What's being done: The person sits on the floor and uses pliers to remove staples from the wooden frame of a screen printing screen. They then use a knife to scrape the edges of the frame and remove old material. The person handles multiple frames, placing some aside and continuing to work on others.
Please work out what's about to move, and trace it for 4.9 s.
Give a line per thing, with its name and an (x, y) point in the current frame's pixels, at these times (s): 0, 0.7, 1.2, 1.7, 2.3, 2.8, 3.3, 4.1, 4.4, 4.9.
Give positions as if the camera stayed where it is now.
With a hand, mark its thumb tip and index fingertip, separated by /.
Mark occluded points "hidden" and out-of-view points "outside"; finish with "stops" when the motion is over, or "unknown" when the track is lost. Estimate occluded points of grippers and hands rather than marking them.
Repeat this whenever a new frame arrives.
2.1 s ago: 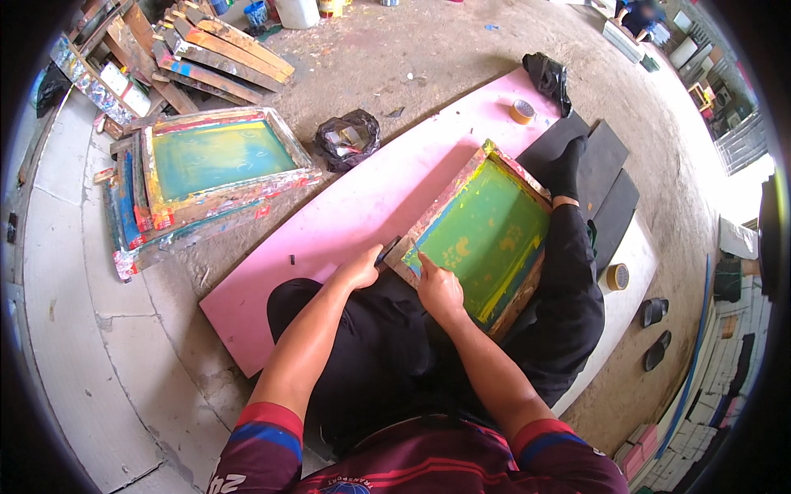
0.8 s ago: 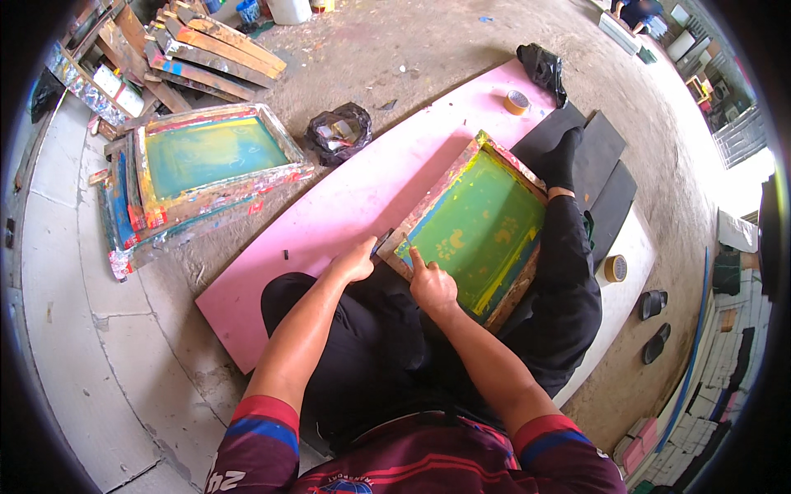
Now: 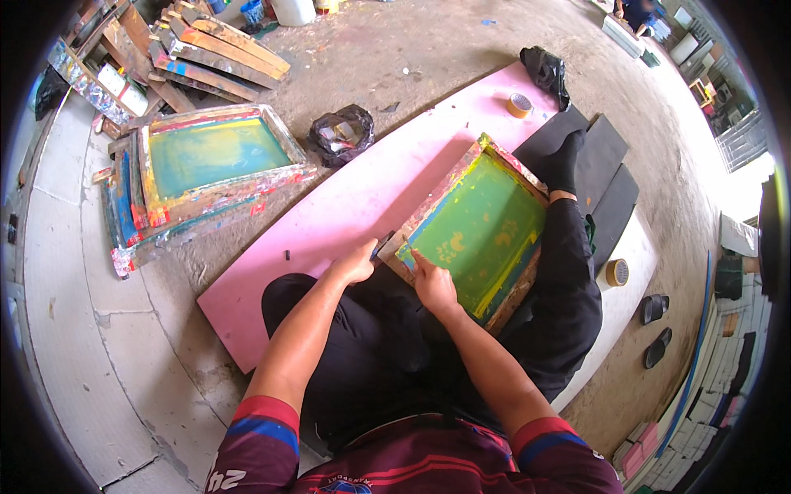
right hand: (414, 262)/(417, 242) (424, 254)/(422, 237) (425, 263)/(423, 249) (422, 260)/(420, 248) (415, 261)/(420, 244) (421, 256)/(420, 245) (423, 260)/(422, 246) (422, 256)/(421, 247) (423, 256)/(423, 244) (424, 244)/(416, 239)

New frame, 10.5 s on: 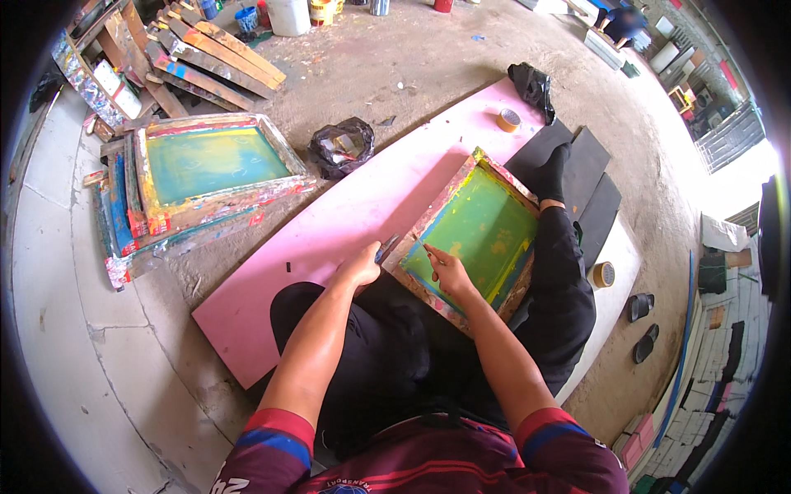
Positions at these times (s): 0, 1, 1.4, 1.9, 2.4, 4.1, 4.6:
dark-handled pliers: (384, 248) (394, 237) (386, 237) (396, 229) (403, 237) stops
thin metal prying tool: (424, 245) (439, 266) (435, 249) (424, 243) stops
left hand: (371, 263)/(377, 248) (383, 254)/(386, 251) (391, 246)/(380, 251) (399, 231)/(391, 232) (403, 241)/(393, 240) stops
right hand: (431, 255)/(428, 245) (439, 274)/(445, 268) (438, 272)/(442, 255) (431, 267)/(429, 251) (427, 269)/(425, 252) (425, 277)/(424, 258) (428, 272)/(426, 252)

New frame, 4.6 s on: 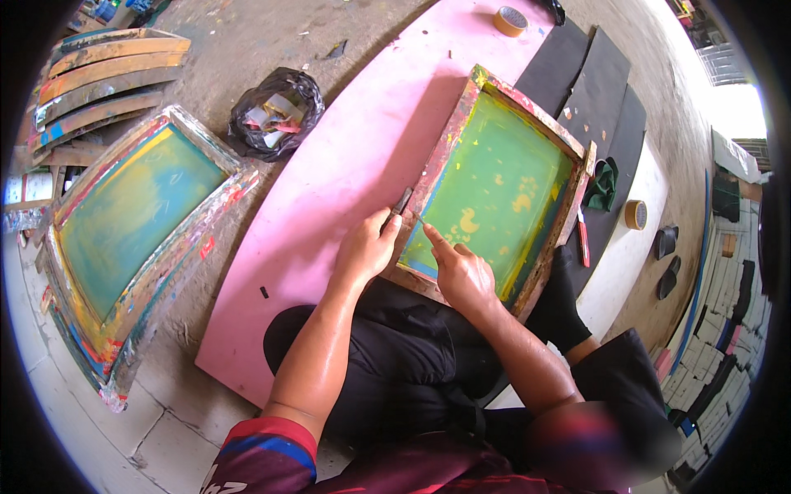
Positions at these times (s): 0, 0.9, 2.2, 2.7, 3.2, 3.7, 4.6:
right hand: (437, 253)/(430, 227) (440, 255)/(432, 231) (441, 244)/(431, 224) (439, 242)/(428, 222) (441, 236)/(428, 220) (451, 243)/(437, 217) (447, 252)/(434, 217)

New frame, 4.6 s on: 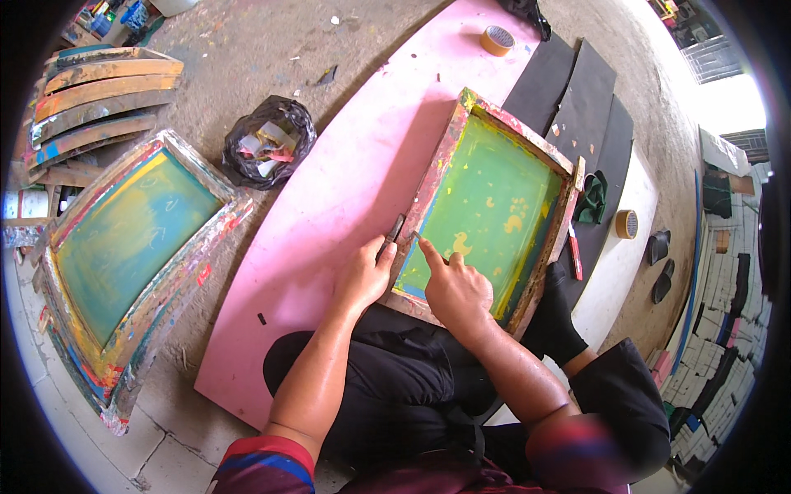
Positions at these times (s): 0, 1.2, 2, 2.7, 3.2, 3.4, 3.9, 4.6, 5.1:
left hand: (394, 244)/(385, 242) (393, 242)/(384, 246) (394, 242)/(385, 249) (392, 242)/(383, 250) (392, 242)/(383, 251) (391, 241)/(383, 250) (394, 238)/(385, 239) (396, 240)/(386, 232) (395, 236)/(381, 227)
right hand: (441, 275)/(427, 240) (440, 266)/(425, 239) (435, 263)/(424, 240) (434, 261)/(424, 240) (433, 255)/(421, 237) (433, 248)/(422, 227) (442, 255)/(430, 230) (440, 264)/(428, 228) (441, 257)/(427, 227)

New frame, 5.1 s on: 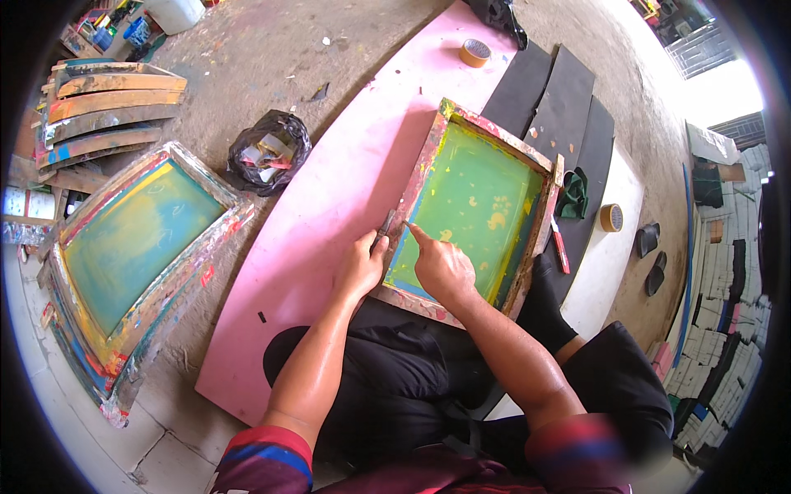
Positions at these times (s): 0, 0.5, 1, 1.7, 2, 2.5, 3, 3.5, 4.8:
left hand: (385, 238)/(372, 231) (384, 239)/(374, 235) (385, 238)/(378, 244) stops

